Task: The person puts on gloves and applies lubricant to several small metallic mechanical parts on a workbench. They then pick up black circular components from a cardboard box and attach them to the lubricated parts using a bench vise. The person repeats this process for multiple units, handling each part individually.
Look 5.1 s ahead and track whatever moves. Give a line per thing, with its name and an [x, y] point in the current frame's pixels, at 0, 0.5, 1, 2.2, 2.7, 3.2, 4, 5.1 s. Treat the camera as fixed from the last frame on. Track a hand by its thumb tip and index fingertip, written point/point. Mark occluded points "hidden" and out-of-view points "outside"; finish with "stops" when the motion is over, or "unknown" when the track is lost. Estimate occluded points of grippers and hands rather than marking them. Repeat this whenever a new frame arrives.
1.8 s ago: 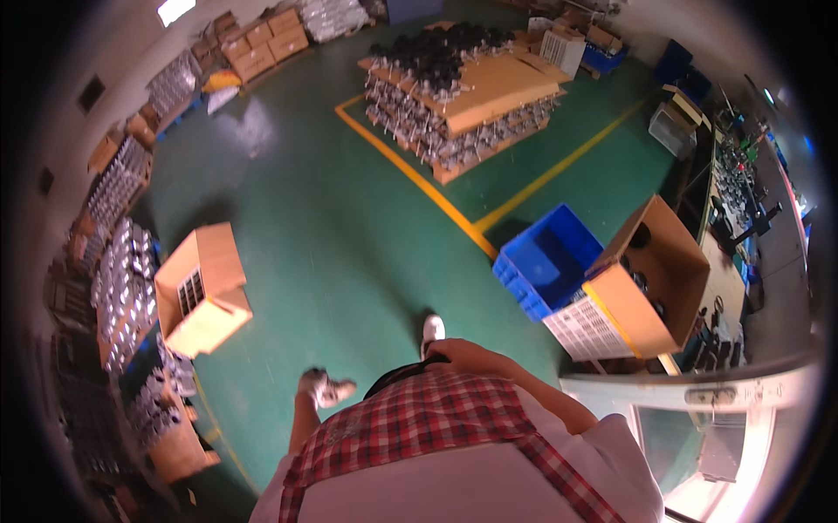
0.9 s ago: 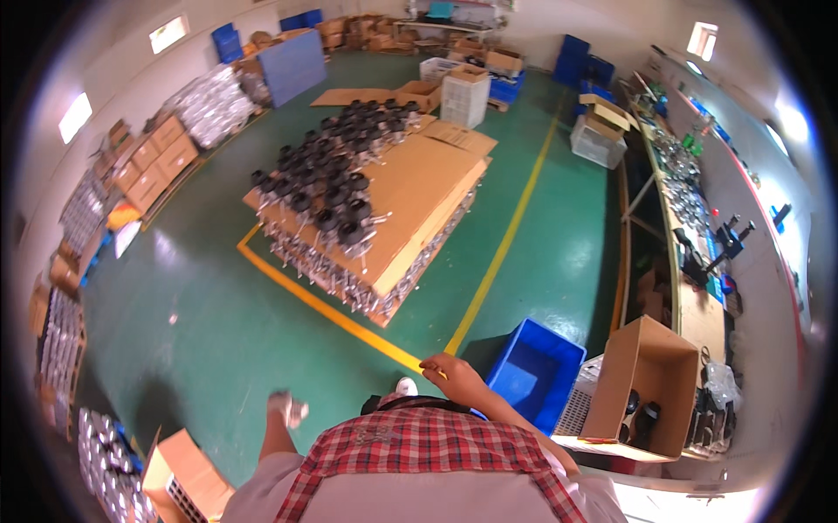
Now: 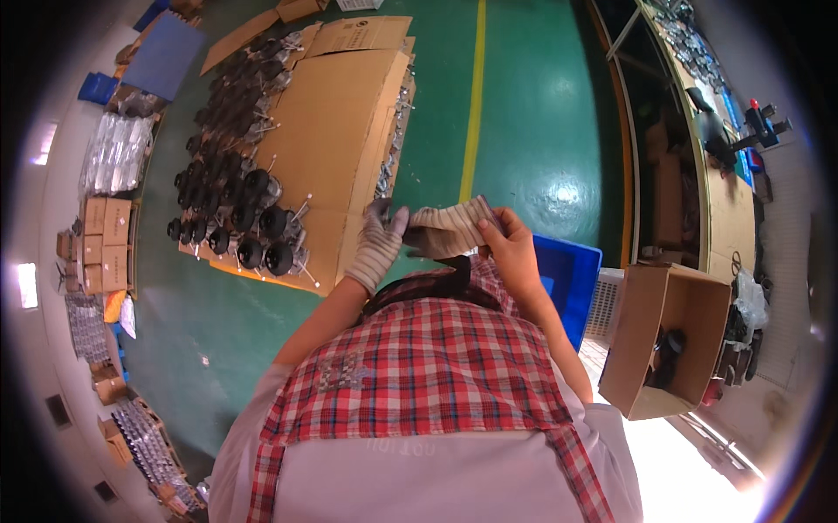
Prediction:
left hand: [397, 206]/[391, 201] [484, 156]/[484, 167] [468, 159]/[460, 158] [469, 145]/[458, 145] [534, 160]/[518, 158] [490, 128]/[485, 126] [491, 173]/[471, 161] [557, 53]/[549, 53]
right hand: [479, 222]/[478, 222] [477, 183]/[479, 176] [494, 168]/[492, 164] [474, 180]/[468, 168] [510, 93]/[501, 76] [488, 151]/[489, 152] [456, 132]/[451, 131] [511, 88]/[515, 88]

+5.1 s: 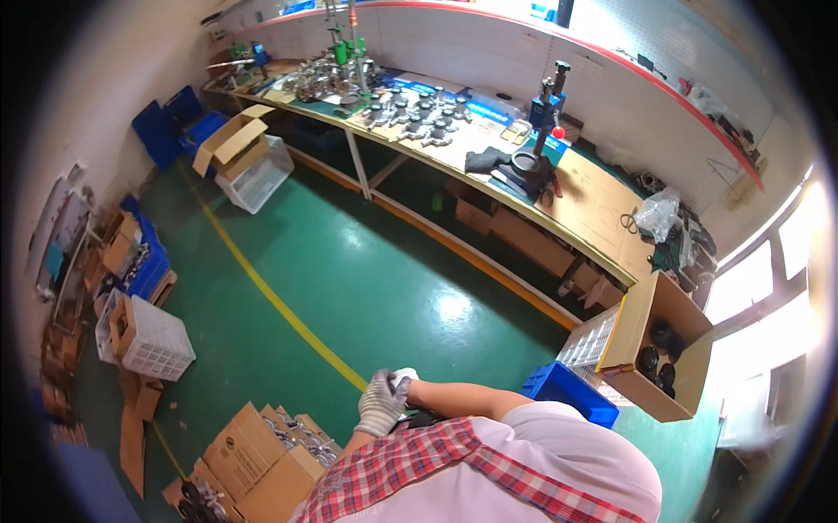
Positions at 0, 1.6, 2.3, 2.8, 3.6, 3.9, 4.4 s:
white plastic squeeze bottle: hidden hidden [530, 13] [530, 11] outside [491, 0] [460, 50]
left hand: [405, 382]/[394, 378] [360, 143]/[356, 148] [351, 181]/[346, 186] [357, 169]/[353, 174] [351, 170]/[347, 175] [338, 176]/[334, 181] [384, 105]/[386, 106]
right hand: [389, 403]/[387, 392] [482, 131]/[476, 137] [514, 48]/[515, 45] [530, 15]/[540, 19] [507, 0]/[510, 1] [490, 7]/[495, 6] [459, 52]/[469, 58]

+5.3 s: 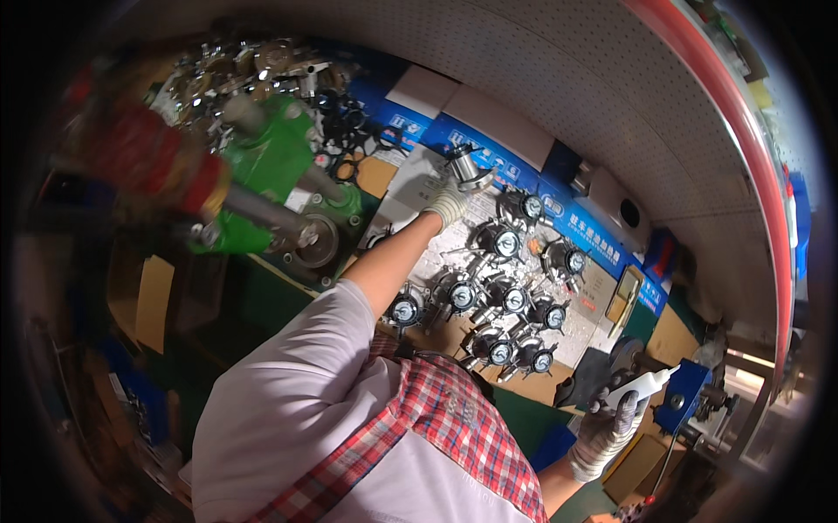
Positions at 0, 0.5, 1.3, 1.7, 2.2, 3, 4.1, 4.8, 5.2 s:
white plastic squeeze bottle: [638, 388] [576, 355] [548, 388] [548, 381] [545, 369] [562, 330] [574, 357] [567, 397] [542, 401]
metal blower motor assembly: [467, 170] [492, 335] [512, 401] [515, 400] [514, 389] [466, 146] [441, 130] stops
metal blower motor assembly: [380, 243] [380, 243] [380, 243] [380, 243] [380, 243] [380, 243] [379, 236] [487, 388] [517, 430]
left hand: [464, 194]/[460, 181] [451, 341]/[451, 310] [446, 390]/[441, 352] [454, 392]/[449, 357] [451, 379]/[443, 350] [448, 160]/[443, 154] [378, 261]/[356, 240] [442, 378]/[439, 341] [474, 436]/[463, 392]
right hand: [634, 397]/[645, 372] [570, 361]/[577, 343] [540, 391]/[553, 371] [540, 386]/[555, 366] [535, 374]/[546, 360] [561, 336]/[563, 324] [577, 364]/[577, 335] [563, 400]/[563, 370] [531, 402]/[545, 379]

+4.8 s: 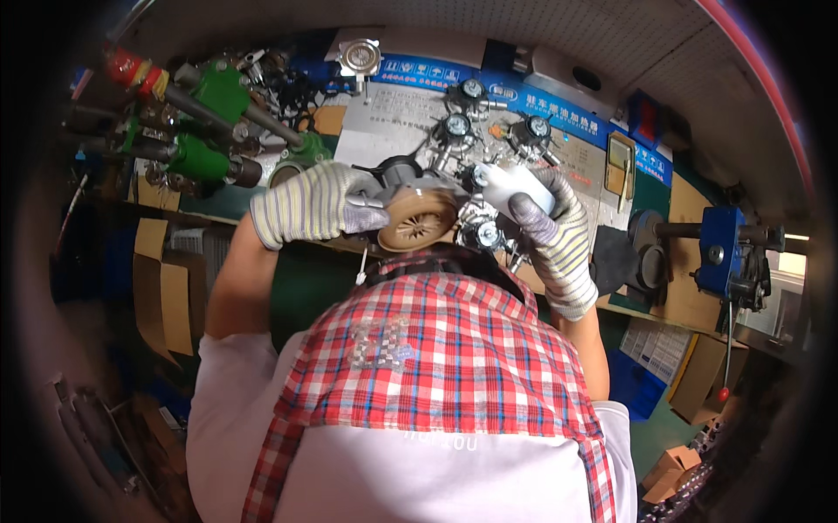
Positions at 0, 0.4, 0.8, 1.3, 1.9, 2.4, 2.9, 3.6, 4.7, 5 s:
white plastic squeeze bottle: [515, 188] [494, 214] [497, 204] [531, 187] [582, 228] [559, 184] [537, 209] [496, 250] [479, 229] [516, 217]
metal blower motor assembly: [414, 209] [447, 231] [451, 219] [415, 169] [406, 61] [399, 60] stops
metal blower motor assembly: [372, 210] [372, 210] [372, 210] [372, 210] [372, 210] [372, 210] [361, 194] [437, 282] [414, 252] [374, 167]
left hand: [377, 226]/[371, 196] [424, 279]/[397, 229] [413, 273]/[399, 220] [391, 154]/[378, 174] [404, 81]/[396, 75] [348, 243]/[345, 234] [370, 214]/[365, 210] [382, 318]/[379, 281] [378, 278]/[371, 250] [346, 158]/[345, 175]
right hand: [514, 197]/[512, 178] [486, 223]/[500, 199] [489, 213]/[507, 186] [525, 187]/[533, 186] [591, 216]/[588, 232] [568, 179]/[566, 175] [546, 207]/[538, 199] [486, 263]/[497, 238] [474, 238]/[490, 217] [509, 221]/[523, 215]

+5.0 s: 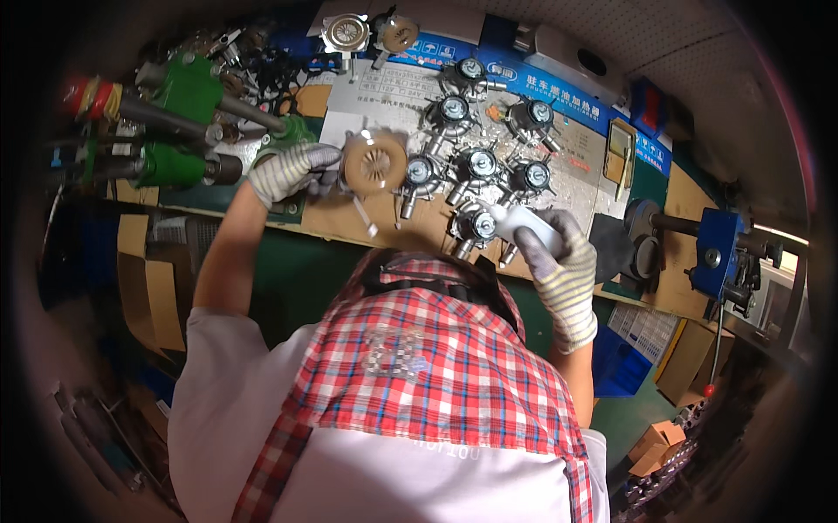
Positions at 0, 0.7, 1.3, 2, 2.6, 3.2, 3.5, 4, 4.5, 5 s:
white plastic squeeze bottle: [526, 228] [574, 262] [594, 245] [560, 278] [554, 270] [552, 243] [571, 245] [600, 278] [603, 297] [584, 246]
metal blower motor assembly: [371, 162] [356, 95] stops
metal blower motor assembly: [419, 173] [419, 173] [399, 171] [517, 307] [500, 289] [439, 253] [364, 147] [346, 157] stops
metal blower motor assembly: [450, 114] [450, 114] [450, 114] [450, 114] [450, 114] [450, 114] [450, 114] [450, 114] [452, 102] [470, 190]
left hand: [338, 150]/[337, 167] [390, 197]/[382, 180] [405, 193]/[397, 185] [484, 348]/[468, 313] [454, 334]/[444, 301] [404, 236]/[394, 242] [362, 178]/[363, 167] [392, 186]/[384, 171] [435, 135]/[425, 136] [423, 186]/[417, 181]
right hand: [520, 233]/[532, 224] [571, 260]/[582, 261] [590, 253]/[594, 237] [558, 292]/[560, 262] [551, 283]/[560, 251] [544, 250]/[552, 234] [565, 249]/[573, 242] [599, 277]/[605, 276] [602, 294]/[607, 294] [581, 256]/[584, 238]

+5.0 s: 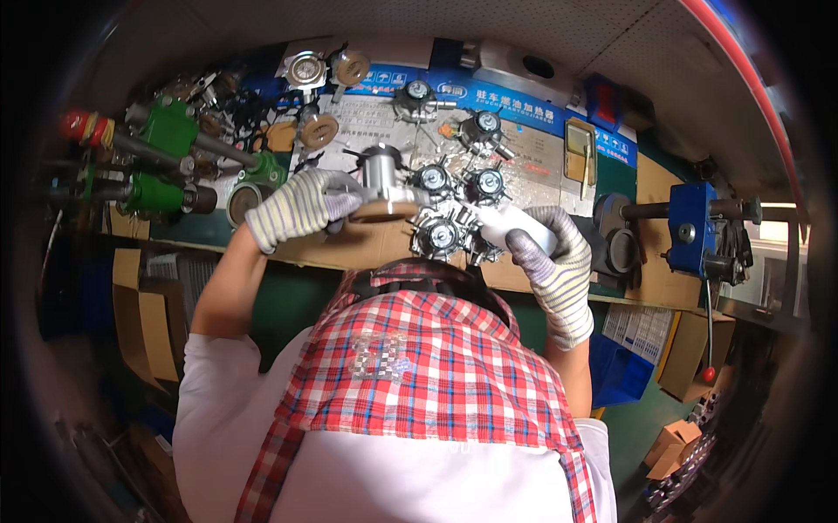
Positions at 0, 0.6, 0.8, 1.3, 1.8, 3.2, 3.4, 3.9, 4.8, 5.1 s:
white plastic squeeze bottle: [513, 228] [476, 253] [471, 256] [467, 254] [552, 252] [575, 241] [573, 237] [578, 257] [492, 261] [475, 265]
metal blower motor assembly: [382, 186] [455, 282] [457, 285] [423, 265] [388, 80] [423, 54] stops
metal blower motor assembly: [416, 97] [416, 97] [416, 97] [416, 97] [416, 97] [416, 97] [415, 93] [411, 94] [463, 292] [469, 303]
left hand: [361, 197]/[360, 195] [412, 299]/[394, 280] [413, 303]/[398, 281] [382, 270]/[372, 267] [371, 98]/[375, 100] [405, 135]/[398, 119] [431, 134]/[410, 115] [404, 117]/[396, 109] [427, 343]/[384, 293] [424, 348]/[389, 290]
right hand: [508, 236]/[515, 221] [472, 266]/[481, 240] [468, 267]/[478, 242] [465, 261]/[477, 240] [548, 250]/[555, 251] [583, 235]/[583, 246] [580, 231]/[583, 241] [585, 253]/[586, 258] [484, 274]/[490, 250] [471, 276]/[480, 249]

